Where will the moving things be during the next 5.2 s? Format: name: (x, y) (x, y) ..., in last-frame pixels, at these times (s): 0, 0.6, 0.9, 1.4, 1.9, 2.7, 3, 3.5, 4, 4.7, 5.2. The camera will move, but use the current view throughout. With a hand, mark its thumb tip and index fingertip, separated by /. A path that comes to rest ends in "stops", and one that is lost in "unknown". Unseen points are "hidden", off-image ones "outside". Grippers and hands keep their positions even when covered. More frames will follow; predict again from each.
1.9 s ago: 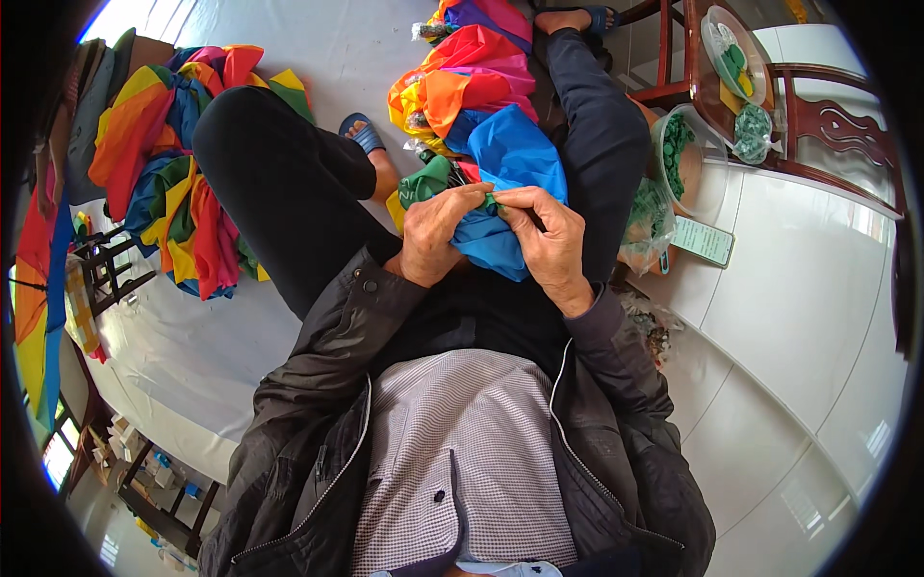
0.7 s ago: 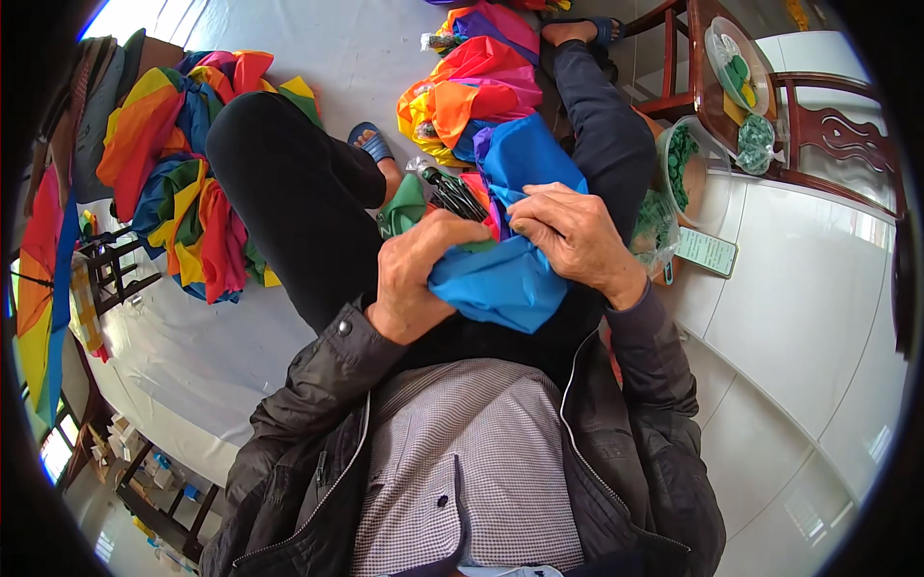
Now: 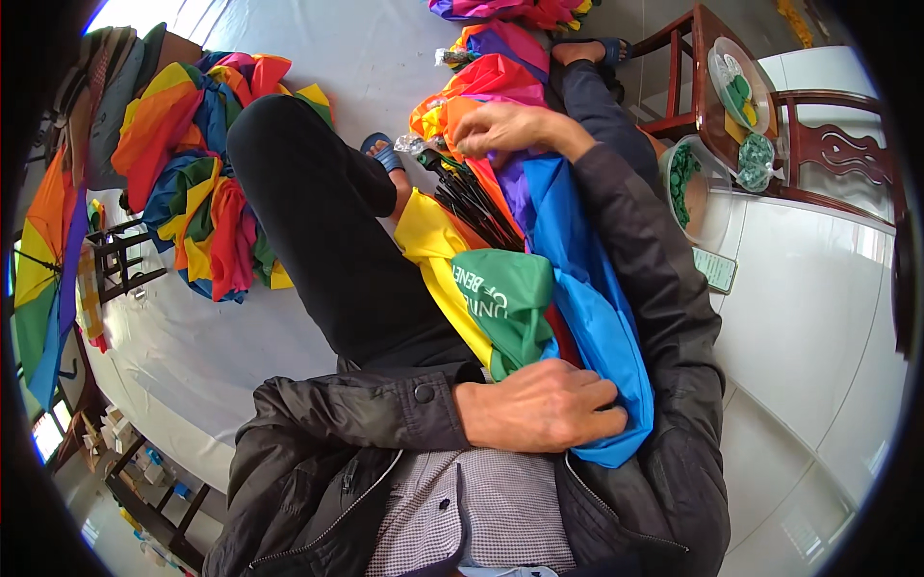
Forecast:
rainbow folding umbrella: (520, 281) (517, 293) (512, 235) (507, 241) (507, 249) (501, 269) (500, 273) (499, 272) (499, 266) (501, 257) (503, 255)
left hand: (592, 429)/(610, 413) (592, 439)/(609, 422) (523, 311)/(540, 292) (500, 302)/(516, 275) (480, 302)/(494, 283) (466, 313)/(479, 297) (466, 310)/(480, 296) (467, 304)/(480, 292) (460, 285)/(476, 270) (425, 289)/(475, 227) (429, 272)/(442, 241)
right hand: (461, 139)/(455, 141) (448, 196)/(459, 171) (512, 138)/(517, 127) (527, 154)/(522, 146) (536, 154)/(526, 152) (540, 164)/(525, 167) (538, 164)/(524, 169) (537, 165)/(522, 170) (532, 164)/(517, 172) (518, 167)/(502, 164) (519, 181)/(498, 172)

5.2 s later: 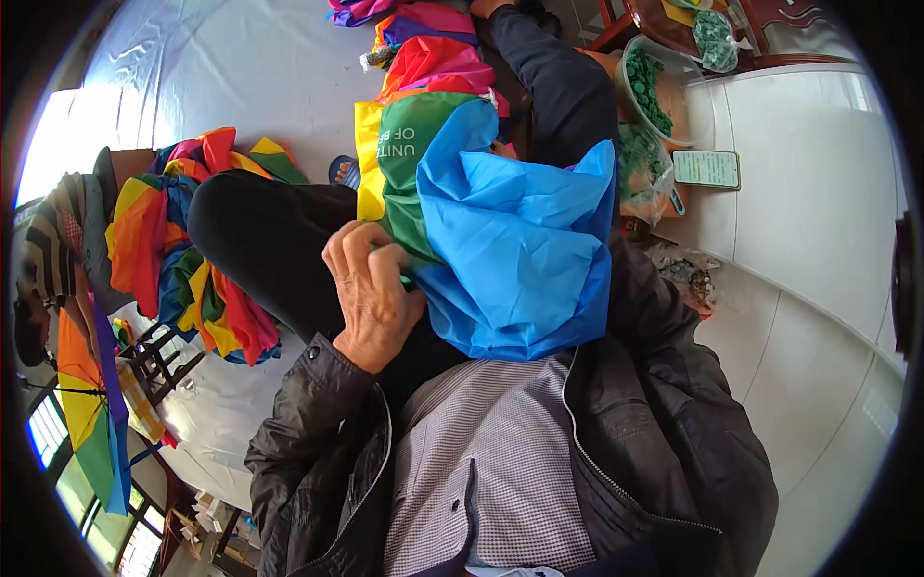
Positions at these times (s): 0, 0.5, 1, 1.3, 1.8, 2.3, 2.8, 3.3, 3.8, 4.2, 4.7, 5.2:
rainbow folding umbrella: (488, 231) (483, 234) (472, 241) (486, 233) (471, 231) (457, 197) (424, 193) (417, 210) (401, 210) (413, 212) (418, 206) (416, 205)
left hand: (410, 279)/(403, 248) (432, 299)/(446, 277) (437, 305)/(456, 256) (467, 300)/(475, 240) (428, 215)/(415, 208) (376, 156)/(400, 151) (383, 148)/(389, 122) (393, 175)/(408, 138) (417, 156)/(408, 152) (482, 204)/(436, 164) (479, 197)/(448, 171) (477, 199)/(449, 182)
right hand: (484, 150)/(461, 150) (489, 154)/(464, 154) (512, 159)/(482, 156) (563, 168)/(531, 160) (545, 183)/(506, 179) (505, 189)/(483, 182) (427, 117)/(422, 69) (412, 157)/(423, 153) (428, 158)/(400, 139) (456, 178)/(432, 163) (469, 184)/(467, 176) (457, 196)/(478, 189)

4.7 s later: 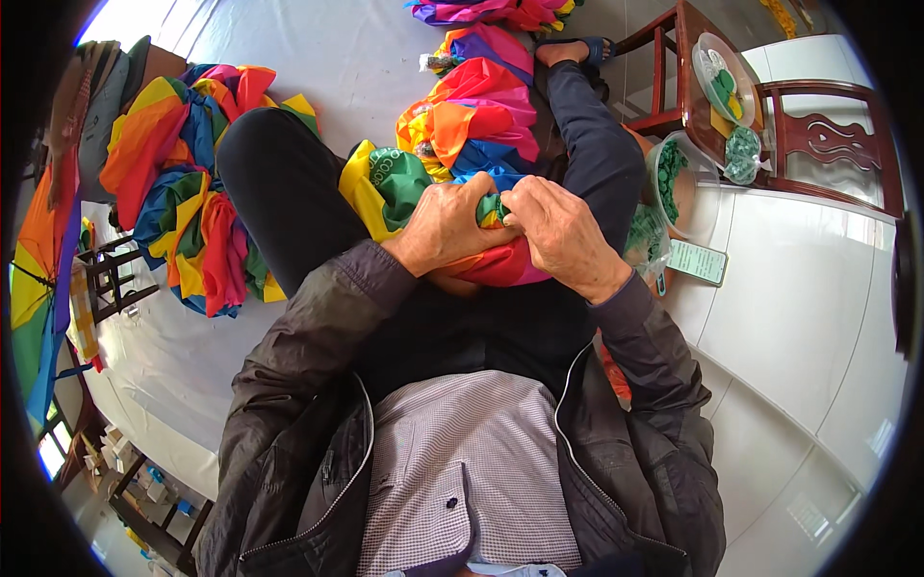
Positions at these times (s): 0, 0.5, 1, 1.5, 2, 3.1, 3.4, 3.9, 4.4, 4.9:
left hand: (508, 228)/(489, 195) (504, 229)/(487, 205) (507, 226)/(484, 198) (510, 229)/(482, 205) (507, 227)/(486, 201) (511, 232)/(484, 209) (508, 239)/(481, 214) (505, 232)/(487, 204) (505, 235)/(483, 212) (509, 225)/(484, 199)
right hand: (513, 214)/(515, 206) (495, 221)/(515, 220) (510, 208)/(532, 204) (500, 227)/(515, 218) (508, 226)/(528, 213) (508, 228)/(523, 220) (500, 234)/(518, 230) (514, 218)/(526, 215) (508, 231)/(527, 224) (504, 218)/(525, 211)

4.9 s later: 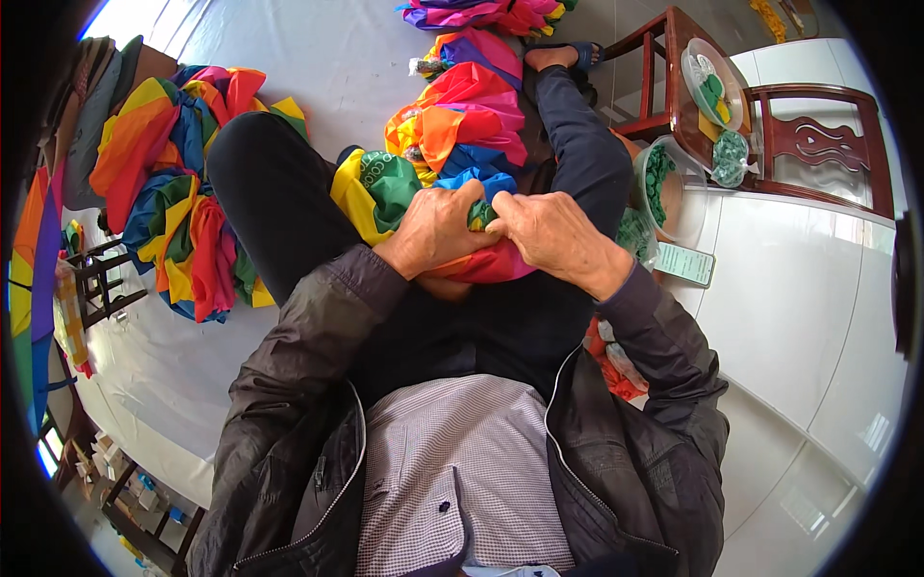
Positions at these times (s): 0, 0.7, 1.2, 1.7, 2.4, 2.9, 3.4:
rainbow folding umbrella: (440, 221) (438, 220) (439, 218) (447, 197) (455, 179) (431, 176) (449, 178)
left hand: (497, 228)/(473, 203) (491, 232)/(474, 205) (491, 229)/(473, 206) (488, 171)/(452, 161) (484, 161)/(462, 135) (477, 151)/(446, 116) (504, 165)/(474, 122)
right hand: (492, 222)/(513, 215) (489, 227)/(506, 222) (489, 226)/(508, 227) (497, 188)/(512, 176) (458, 210)/(474, 172) (699, 421)/(696, 423) (683, 413)/(711, 430)

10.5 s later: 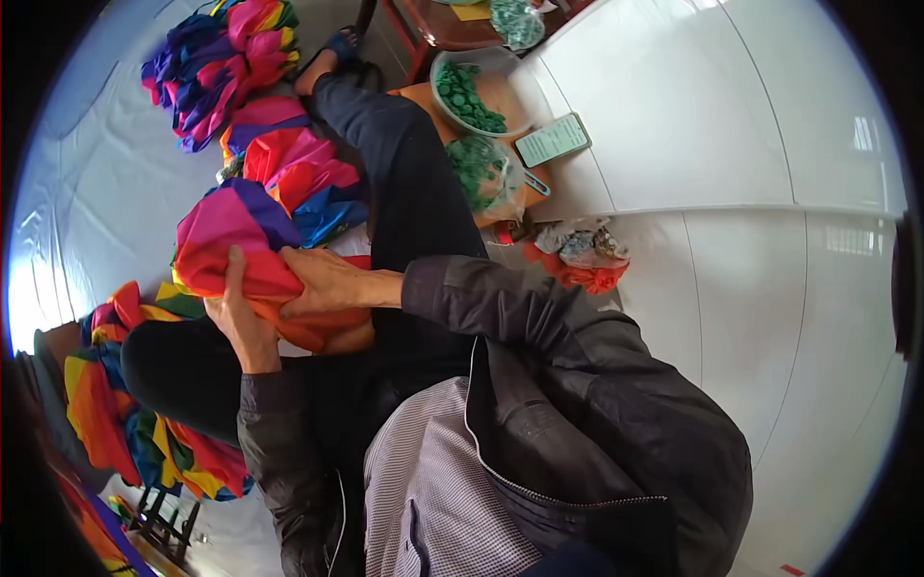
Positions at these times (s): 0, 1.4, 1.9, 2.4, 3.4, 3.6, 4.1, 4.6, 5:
rainbow folding umbrella: (257, 267) (82, 433) (156, 439) (228, 436) (164, 441) stops
rainbow folding umbrella: (303, 195) (303, 195) (303, 195) (303, 195) (303, 195) (303, 195) (314, 219) (353, 223) (354, 227)
left hand: (231, 247)/(224, 238) (87, 413)/(79, 434) (296, 391)/(286, 402) (246, 433)/(226, 445) (115, 283)/(117, 263) (136, 272)/(146, 253) (141, 281)/(152, 266) (151, 267)/(163, 254) (244, 248)/(261, 256)
right hand: (284, 311)/(282, 263) (324, 234)/(310, 224) (330, 226)/(331, 231) (344, 217)/(345, 222) (328, 222)/(325, 222) (324, 215)/(321, 210) (290, 207)/(284, 191) (330, 216)/(333, 215) (325, 210)/(327, 211)

